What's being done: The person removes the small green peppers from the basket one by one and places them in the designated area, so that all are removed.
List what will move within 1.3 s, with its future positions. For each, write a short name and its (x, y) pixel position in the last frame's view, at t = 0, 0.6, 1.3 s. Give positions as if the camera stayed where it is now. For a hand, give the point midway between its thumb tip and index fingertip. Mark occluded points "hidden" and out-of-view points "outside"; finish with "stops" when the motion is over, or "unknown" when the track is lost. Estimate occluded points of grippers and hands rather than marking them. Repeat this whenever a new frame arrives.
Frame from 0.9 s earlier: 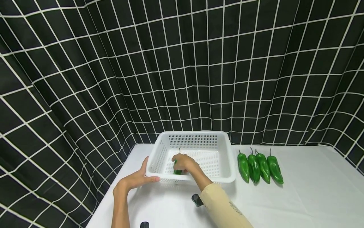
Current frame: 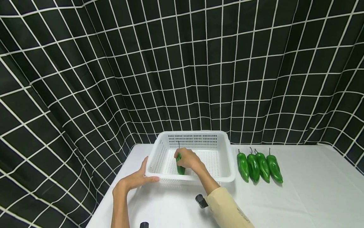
small green pepper: (180, 164) (191, 158) (216, 152)
right hand: (180, 162) (192, 156) (217, 149)

